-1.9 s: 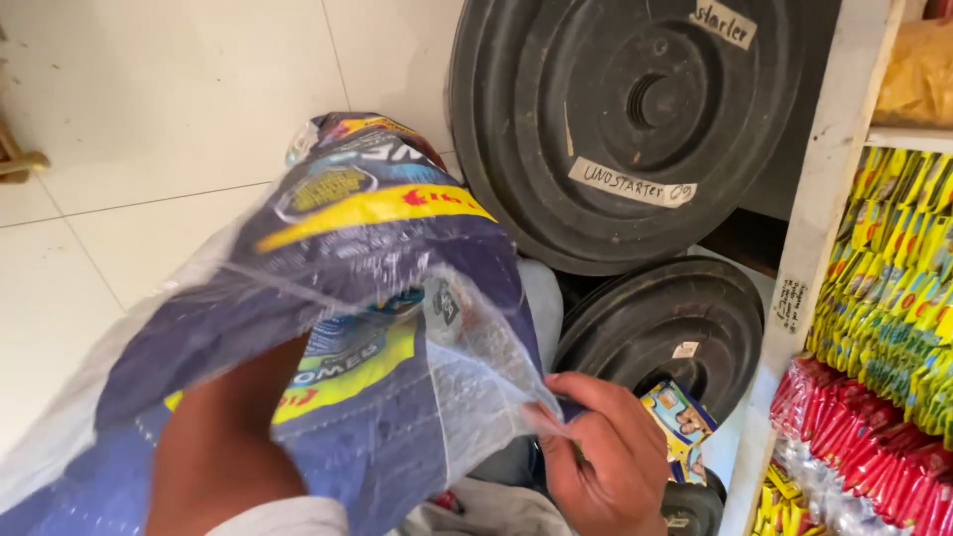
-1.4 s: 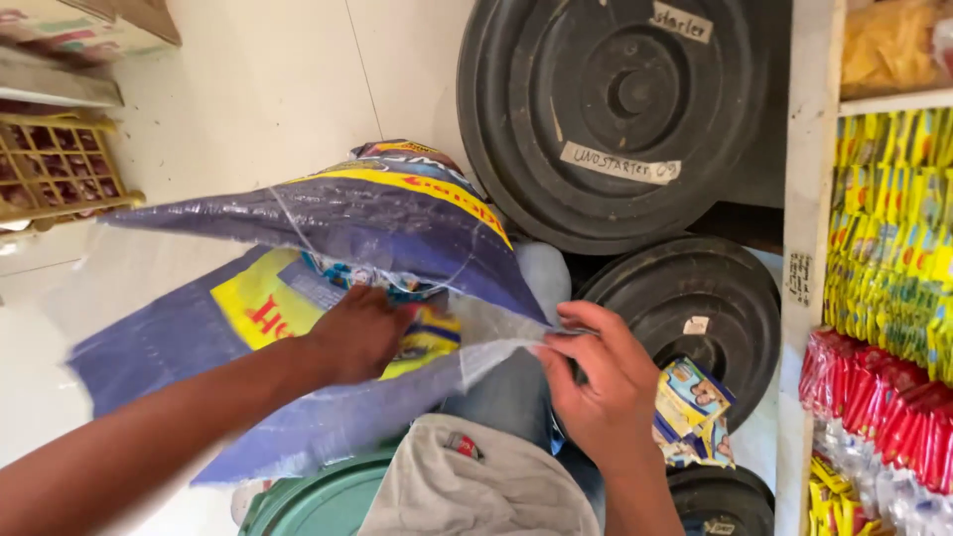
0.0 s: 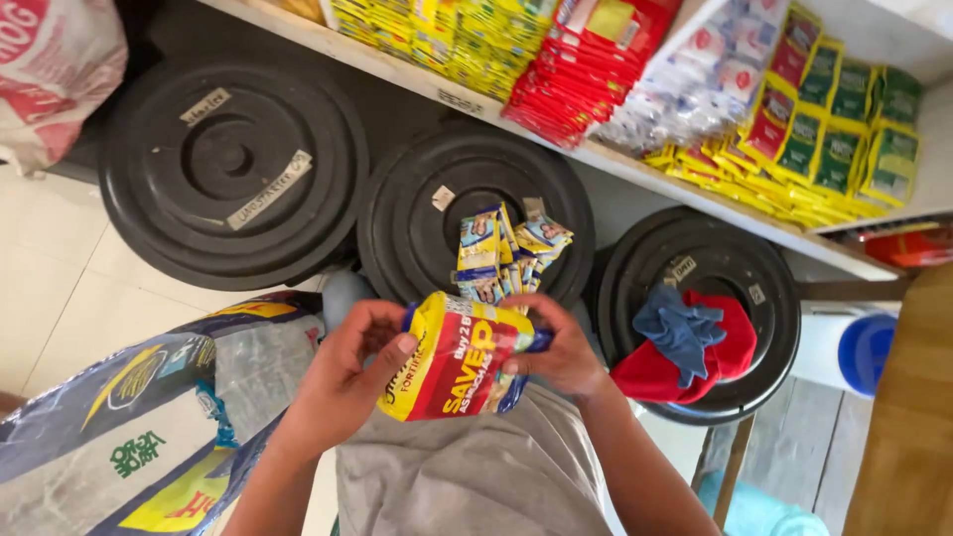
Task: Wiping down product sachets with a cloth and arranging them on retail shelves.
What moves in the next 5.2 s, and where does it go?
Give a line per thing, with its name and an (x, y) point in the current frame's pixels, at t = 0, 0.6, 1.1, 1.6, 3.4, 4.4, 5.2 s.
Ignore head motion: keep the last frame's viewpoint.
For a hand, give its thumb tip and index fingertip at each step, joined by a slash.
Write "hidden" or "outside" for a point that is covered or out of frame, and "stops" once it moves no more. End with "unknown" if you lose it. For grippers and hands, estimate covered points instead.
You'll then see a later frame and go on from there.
yellow and red Birch Tree milk pack: (454, 357) (468, 364) (474, 354) (486, 331) hidden (498, 309) (511, 365)
blue cloth: (677, 331) (677, 331) (677, 331) (677, 331) (552, 293) (566, 273) (517, 310)
left hand: (409, 343)/(409, 328) (404, 328)/(395, 335) (375, 307)/(392, 339) (401, 311)/(425, 325) unknown
right hand: (508, 366)/(508, 308) (548, 308)/(522, 313) (580, 300)/(562, 319) (602, 278)/(583, 295) (486, 343)/(515, 311) (519, 306)/(538, 260) (513, 311)/(520, 305)

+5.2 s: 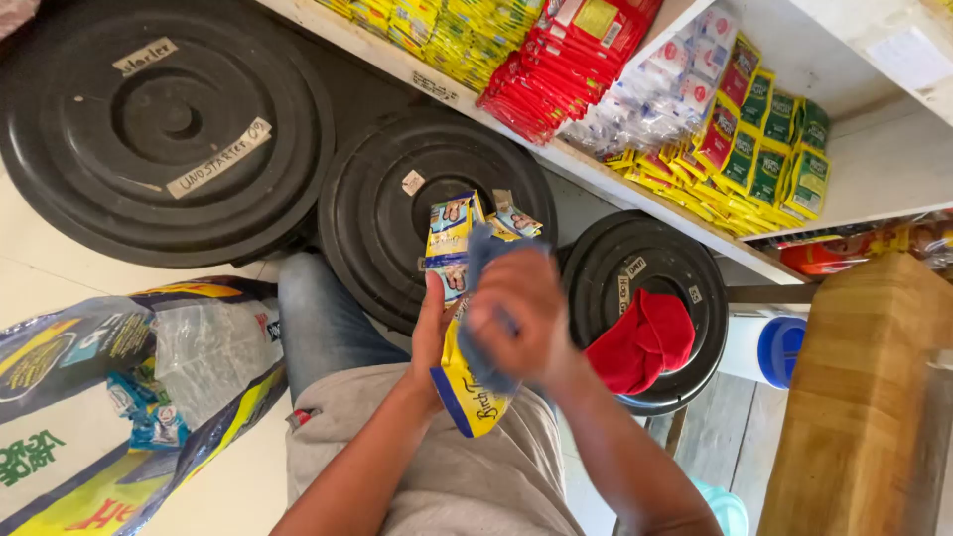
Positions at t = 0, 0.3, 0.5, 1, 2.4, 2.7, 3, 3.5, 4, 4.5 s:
yellow and red Birch Tree milk pack: (474, 357) (476, 344) (442, 316) (442, 308) (467, 356) (507, 295) (474, 299) (438, 307) (438, 318) (425, 306)
blue cloth: (488, 305) (516, 288) (489, 275) (481, 279) (541, 350) (547, 377) (443, 351) (468, 287) (439, 283) (449, 288)
left hand: (427, 279)/(500, 279) (401, 275)/(502, 275) (394, 275)/(470, 260) (400, 284)/(465, 264) (442, 298)/(508, 290) (395, 286)/(433, 275) (401, 271)/(480, 273) (409, 299)/(455, 284) (397, 299)/(437, 273) (378, 299)/(432, 270)
right hand: (480, 305)/(487, 298) (498, 288)/(504, 265) (469, 336)/(472, 291) (478, 358)/(479, 326) (541, 332)/(545, 310) (550, 353)/(576, 341) (455, 443)/(453, 396) (442, 352)/(464, 290) (419, 340)/(429, 283) (434, 361)/(440, 302)

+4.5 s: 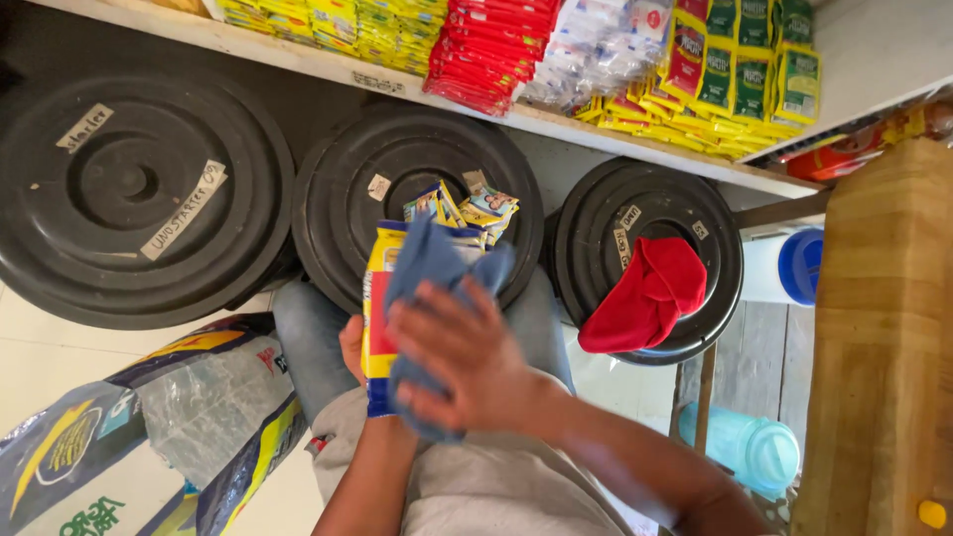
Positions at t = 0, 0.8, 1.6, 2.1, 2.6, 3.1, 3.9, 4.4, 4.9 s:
yellow and red Birch Tree milk pack: (402, 320) (427, 308) (470, 320) (461, 294) (624, 268) outside outside outside outside
blue cloth: (432, 290) (483, 284) (523, 198) (647, 283) stops
left hand: (352, 325)/(400, 282) (359, 298)/(417, 260) (424, 302)/(468, 289) (422, 283)/(440, 247) (603, 279)/(533, 213) outside outside outside unknown
right hand: (410, 379)/(401, 319) (471, 292)/(491, 237) (500, 186)/(505, 155) (528, 399)/(575, 275) (653, 320)/(654, 275) outside outside outside outside

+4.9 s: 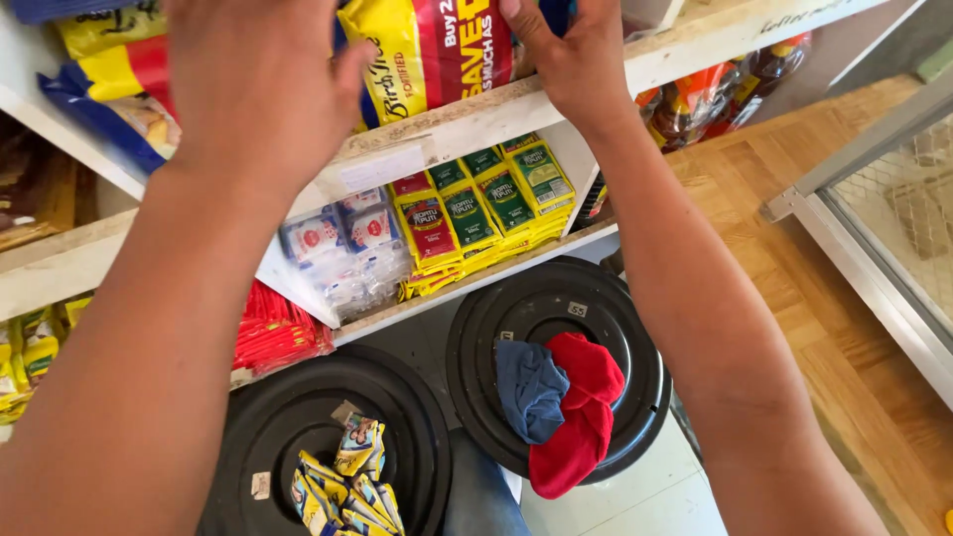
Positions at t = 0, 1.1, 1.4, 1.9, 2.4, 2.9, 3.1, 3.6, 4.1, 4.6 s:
yellow and red Birch Tree milk pack: (439, 48) (344, 88) (344, 88) (344, 88) (344, 88) (344, 88) (344, 88) hidden hidden hidden
strip of yellow and blue milk sachets: (345, 481) (345, 481) (345, 481) (351, 500) (329, 490) (319, 487) (334, 505) (318, 528) outside outside
right hand: (504, 2)/outside (339, 283)/(333, 224) (422, 429)/(419, 420) (359, 485)/(352, 431) (377, 458)/(370, 412) (509, 395)/(516, 351) (538, 408)/(534, 373) (468, 449)/(461, 406) outside (270, 517)/(248, 524)

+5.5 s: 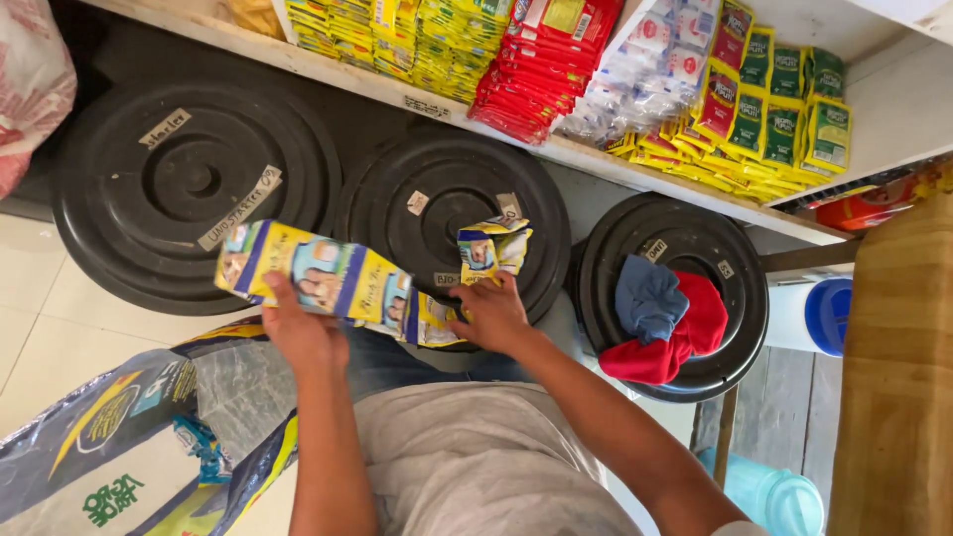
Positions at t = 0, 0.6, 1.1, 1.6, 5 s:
blue cloth: (649, 298) (649, 298) (649, 298) (649, 277) (409, 233)
strip of yellow and blue milk sachets: (380, 290) (441, 286) (514, 286) (452, 288) (375, 285)
left hand: (279, 275)/(294, 269) (354, 258)/(388, 239) (391, 292)/(393, 295) (331, 311)/(405, 280) (298, 383)/(345, 323)
right hand: (450, 331)/(451, 296) (455, 328)/(467, 268) (483, 292)/(485, 263) (641, 314)/(651, 252) (401, 242)/(410, 183)

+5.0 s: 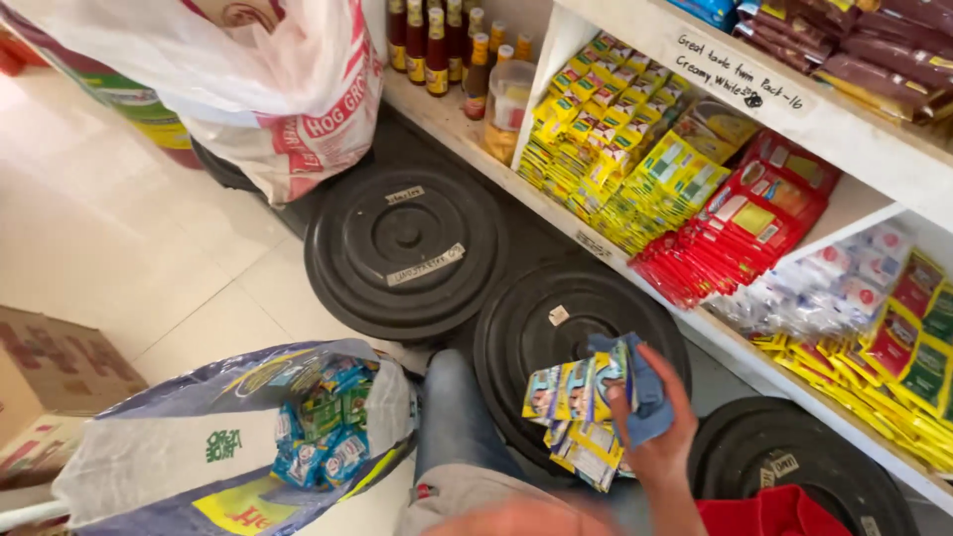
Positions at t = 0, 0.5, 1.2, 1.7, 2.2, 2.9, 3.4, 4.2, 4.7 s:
blue cloth: (640, 390) (551, 395) (546, 414) (567, 413) (596, 405) (583, 406) (653, 448) (619, 425) (620, 409)
strip of yellow and blue milk sachets: (578, 414) (619, 447) (610, 463) (597, 469) (558, 450) (597, 452) (558, 436) (557, 399) (538, 384)
left hand: (531, 458)/(556, 431) (499, 367)/(552, 368) (480, 390)/(549, 390) (466, 393)/(541, 384) (447, 400)/(537, 387) (460, 388)/(548, 386) (503, 352)/(584, 381) (497, 405)/(560, 393) (513, 417)/(554, 411)
right hand: (613, 392)/(639, 355) (537, 426)/(530, 392) (522, 425)/(529, 406) (534, 422)/(542, 401) (545, 421)/(556, 401) (521, 439)/(533, 411) (614, 454)/(621, 421) (573, 432)/(592, 406) (571, 408)/(588, 389)

